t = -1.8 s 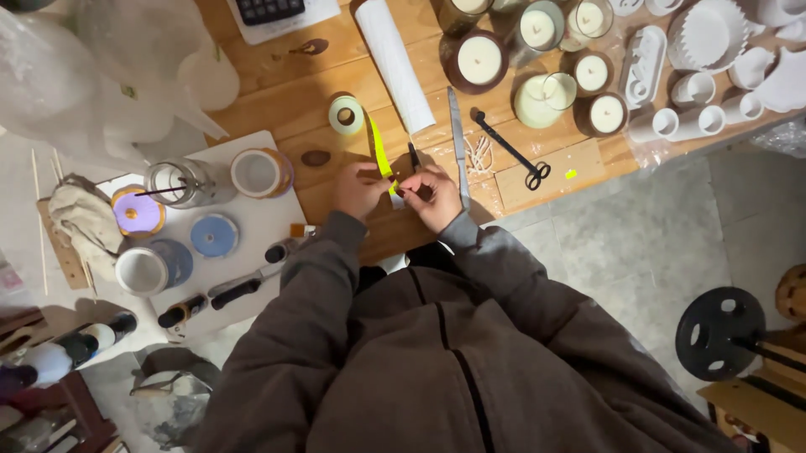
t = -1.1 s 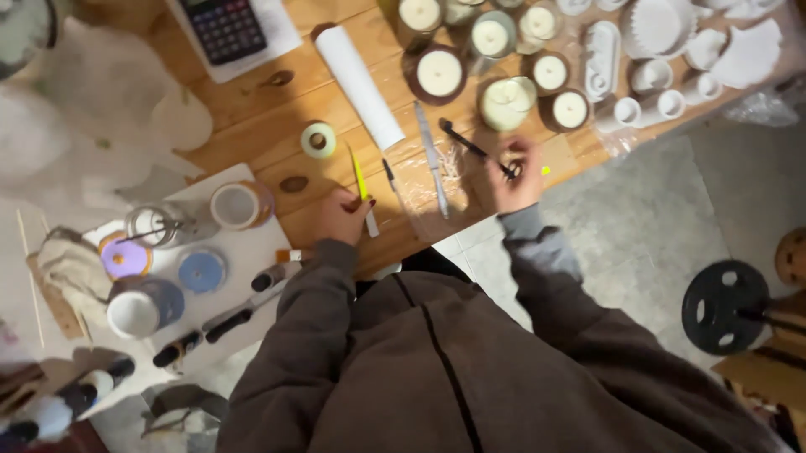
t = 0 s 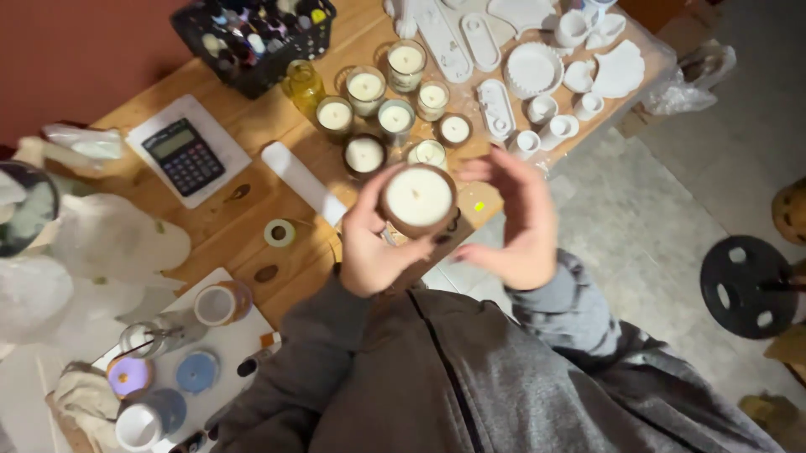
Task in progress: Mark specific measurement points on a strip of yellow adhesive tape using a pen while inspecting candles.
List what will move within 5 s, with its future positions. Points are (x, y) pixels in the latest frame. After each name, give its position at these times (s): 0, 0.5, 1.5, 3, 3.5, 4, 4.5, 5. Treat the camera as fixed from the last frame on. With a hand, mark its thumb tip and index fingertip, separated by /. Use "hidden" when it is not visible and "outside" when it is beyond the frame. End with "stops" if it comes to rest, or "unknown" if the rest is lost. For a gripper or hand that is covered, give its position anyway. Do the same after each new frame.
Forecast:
yellow label tape strip with roll: (309, 232) (309, 232) (309, 232) (325, 273) (302, 274) stops
pen with black cap: hidden hidden hidden (363, 275) (400, 295) (374, 311) stops
small candle in brown holder: (418, 199) (386, 169) (412, 159) (491, 180) stops
left hand: (438, 234)/(405, 164) (351, 193)/(401, 167) (403, 227)/(414, 167) (345, 301)/(333, 304) (343, 304)/(328, 292) (340, 321)/(327, 291) stops
right hand: (453, 251)/(495, 161) (404, 231)/(427, 226) (561, 176)/(477, 103) (377, 310)/(389, 302) (370, 303)/(367, 295) (341, 305)/(346, 302) stops

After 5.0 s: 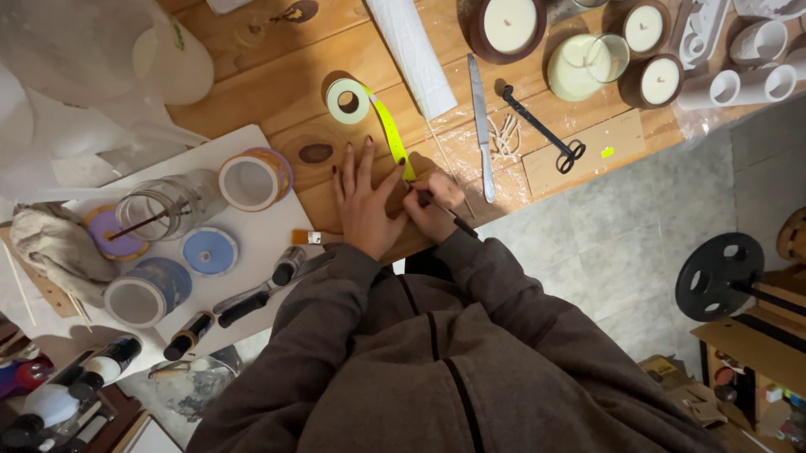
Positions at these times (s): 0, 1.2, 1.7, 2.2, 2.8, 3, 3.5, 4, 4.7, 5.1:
yellow label tape strip with roll: (390, 132) (391, 134) (389, 135) (388, 141) (384, 140) (380, 141) (369, 140) (379, 142) (418, 118) (418, 118)
pen with black cap: (450, 213) (451, 213) (450, 214) (459, 206) (430, 152) stops
small candle in brown holder: (641, 28) (641, 28) (641, 28) (641, 28) (641, 28) (641, 28) (641, 28) (641, 28) (657, 40) (708, 27)
left hand: (405, 212)/(403, 168) (406, 211)/(402, 168) (405, 212)/(401, 169) (410, 213)/(404, 169) (390, 187)/(388, 166) (387, 177)/(380, 165) (383, 172)/(364, 159) (388, 171)/(369, 157) (422, 165)/(396, 155) (433, 143)/(412, 126)
right hand: (410, 189)/(417, 186) (414, 187)/(422, 186) (415, 187)/(424, 188) (427, 180)/(431, 178) (411, 192)/(419, 186) (404, 190)/(416, 187) (402, 193)/(398, 184) (405, 194)/(402, 188) (643, 69)/outside (691, 47)/outside

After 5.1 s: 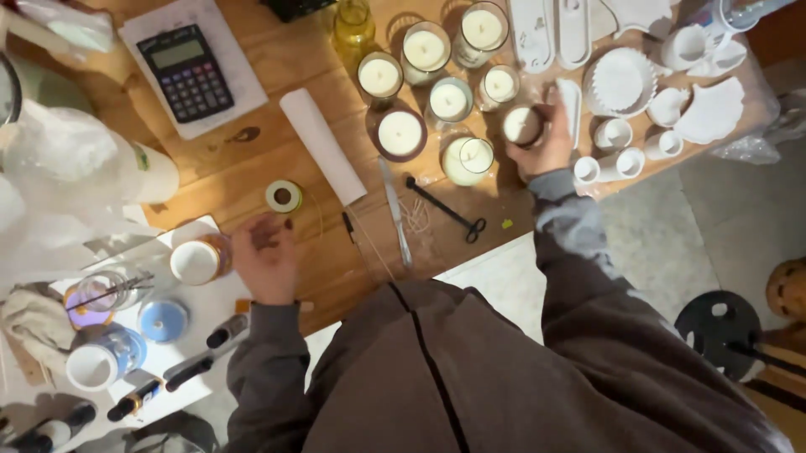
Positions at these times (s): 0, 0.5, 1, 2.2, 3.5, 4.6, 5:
yellow label tape strip with roll: (315, 205) (315, 205) (315, 205) (315, 205) (289, 227) (266, 221) (264, 216)
pen with black cap: (358, 244) (358, 244) (358, 244) (358, 244) (337, 229) (356, 250) (347, 272)
small candle in brown holder: (521, 126) (427, 245) (310, 222) (444, 204) (485, 123) stops
left hand: (289, 225)/(269, 214) (434, 290)/(402, 205) (252, 265)/(302, 231) (429, 271)/(384, 192) (296, 261)/(294, 257) (296, 274)/(282, 246) (292, 276)/(281, 246)
right hand: (508, 141)/(558, 85) (418, 300)/(482, 193) (324, 316)/(336, 307) (442, 249)/(463, 141) (333, 270)/(347, 267) (313, 254)/(311, 246) (298, 257)/(303, 255)

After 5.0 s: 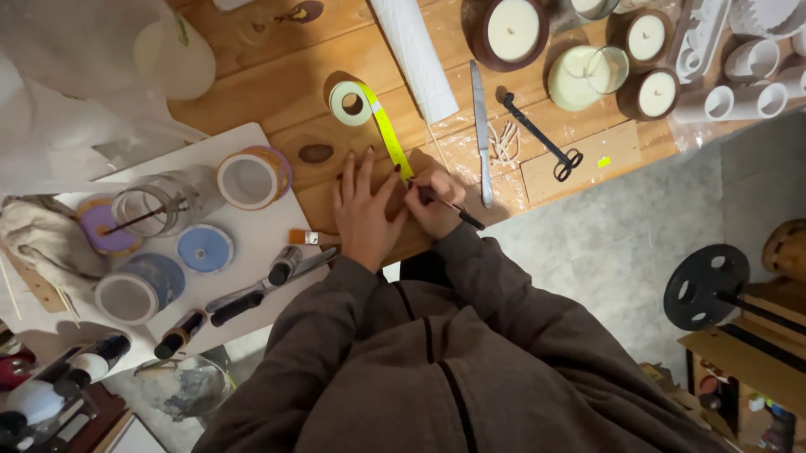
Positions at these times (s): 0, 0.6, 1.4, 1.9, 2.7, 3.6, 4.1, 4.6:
yellow label tape strip with roll: (387, 131) (385, 131) (383, 129) (383, 131) (383, 130) (380, 143) (369, 163) (374, 176)
pen with black cap: (453, 206) (449, 207) (450, 210) (450, 208) (452, 206) (436, 173) (414, 140) (414, 140)
left hand: (404, 208)/(398, 171) (403, 208)/(395, 172) (403, 211)/(395, 172) (404, 208)/(396, 169) (403, 207)/(396, 170) (405, 204)/(401, 168) (380, 178)/(380, 161) (387, 164)/(368, 147)
right hand: (409, 186)/(417, 184) (406, 186)/(414, 184) (407, 184)/(416, 181) (412, 183)/(418, 183) (411, 183)/(420, 181) (431, 194)/(441, 187) (401, 188)/(410, 182) (409, 190)/(407, 181)

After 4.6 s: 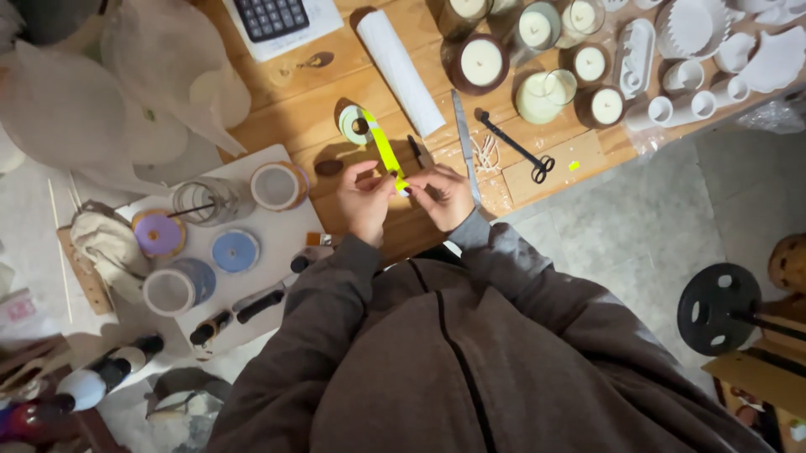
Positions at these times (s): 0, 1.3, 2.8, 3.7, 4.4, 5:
yellow label tape strip with roll: (383, 147) (480, 79) (480, 79) (480, 79) (480, 79) (412, 152)
small candle in clear glass jar: (581, 20) (587, 10) outside (665, 7) (593, 8) (580, 17)
left hand: (393, 173)/(377, 161) (376, 150)/(361, 140) outside (648, 75)/outside (399, 154)/(395, 145) (389, 202)/(380, 197)
right hand: (411, 187)/(409, 178) (566, 30)/outside (665, 62)/(704, 53) (663, 32)/outside (582, 11)/outside (440, 219)/(458, 215)

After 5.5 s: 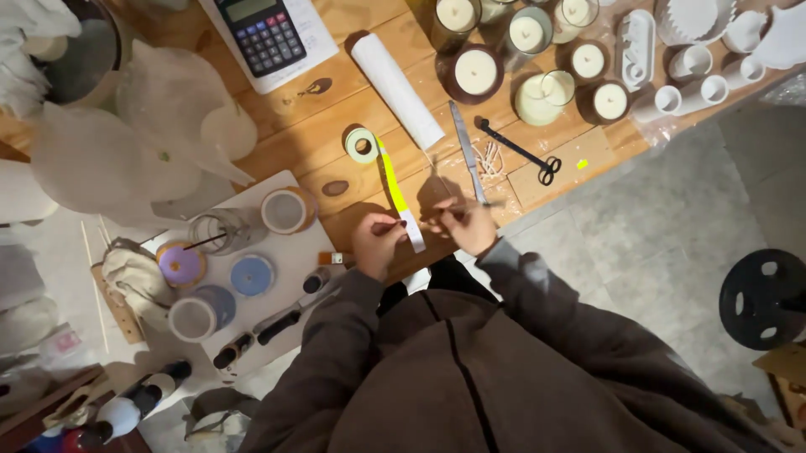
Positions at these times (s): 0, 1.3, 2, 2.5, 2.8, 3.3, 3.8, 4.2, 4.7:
yellow label tape strip with roll: (393, 182) (382, 142) (380, 142) (379, 142) (379, 143) (378, 143) (379, 142) (375, 147) (373, 176)
pen with black cap: (463, 210) (446, 228) (446, 228) (446, 230) (448, 231) (447, 230) (448, 230) (451, 225) (412, 177)
left hand: (403, 224)/(394, 221) (405, 227)/(401, 198) (405, 228)/(401, 197) (406, 228)/(402, 198) (406, 229)/(401, 199) (406, 228)/(401, 198) (406, 229)/(401, 197) (409, 227)/(403, 197) (395, 214)/(392, 196)
right hand: (442, 215)/(437, 210) (410, 212)/(416, 210) (410, 213)/(415, 210) (412, 211)/(417, 209) (413, 211)/(420, 209) (413, 210)/(420, 208) (415, 209)/(422, 210) (420, 204)/(424, 203) (420, 213)/(427, 206)

